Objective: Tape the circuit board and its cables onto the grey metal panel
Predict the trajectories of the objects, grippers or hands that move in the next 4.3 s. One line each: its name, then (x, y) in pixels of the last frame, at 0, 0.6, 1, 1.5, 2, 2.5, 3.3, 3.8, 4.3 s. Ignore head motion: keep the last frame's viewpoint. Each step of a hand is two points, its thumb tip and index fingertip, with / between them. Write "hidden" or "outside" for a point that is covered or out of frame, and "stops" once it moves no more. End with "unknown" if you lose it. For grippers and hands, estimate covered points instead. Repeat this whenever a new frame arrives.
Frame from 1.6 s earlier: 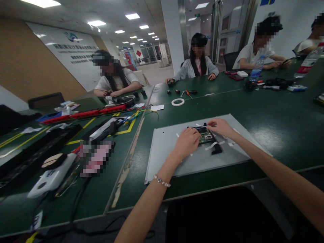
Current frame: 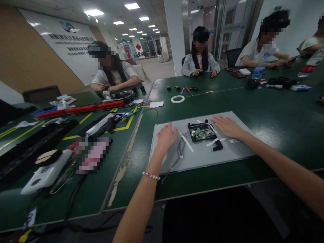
grey metal panel: (204, 140) (204, 140) (204, 140) (202, 140) (212, 140) (225, 140) (240, 133) (270, 122) (281, 119)
circuit board in black frame with cables: (202, 132) (202, 132) (202, 132) (202, 133) (210, 133) (221, 132) (230, 126) (258, 118) (286, 118)
white tape strip: (214, 141) (214, 141) (214, 141) (214, 141) hidden hidden (240, 137) hidden hidden
white tape strip: (186, 140) (186, 140) (186, 140) (183, 140) (190, 138) (199, 135) (208, 122) (237, 108) hidden

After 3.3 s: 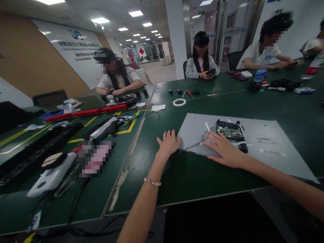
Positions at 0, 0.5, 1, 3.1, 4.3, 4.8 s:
grey metal panel: (240, 140) (268, 132) (283, 125) (293, 127) stops
circuit board in black frame with cables: (231, 132) (260, 124) (289, 123) (287, 117) hidden (281, 108)
white tape strip: (208, 128) (238, 114) hidden hidden (272, 115) (272, 115)
right hand: (210, 158)/(203, 144) (225, 130)/(225, 121) (245, 120)/(249, 114) (303, 117)/(308, 117) unknown

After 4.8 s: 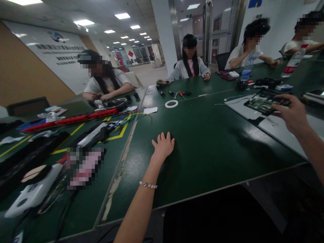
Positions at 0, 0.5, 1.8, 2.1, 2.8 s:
circuit board in black frame with cables: (264, 105) (237, 117) (185, 122) (183, 123) (183, 124)
white tape strip: hidden (247, 132) (186, 152) (146, 224) (142, 229)
left hand: (174, 138)/(169, 132) (192, 130)/(190, 122) (180, 121)/(179, 121) (177, 122)/(176, 122) (177, 122)/(176, 124)
right hand: (272, 105)/(278, 95) (247, 113)/(246, 105) (196, 155)/(196, 156) (145, 228)/(154, 227) (158, 226)/(160, 215)

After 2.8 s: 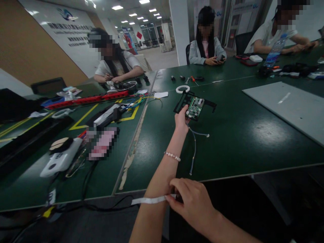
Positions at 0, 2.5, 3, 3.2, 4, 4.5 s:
grey metal panel: (296, 108) (296, 108) (296, 108) (296, 108) (305, 107) (276, 115)
white tape strip: (285, 98) (279, 91) (289, 94) (292, 95) (309, 100) (262, 104)
right hand: (168, 199)/(170, 190) (276, 98)/(279, 98) unknown

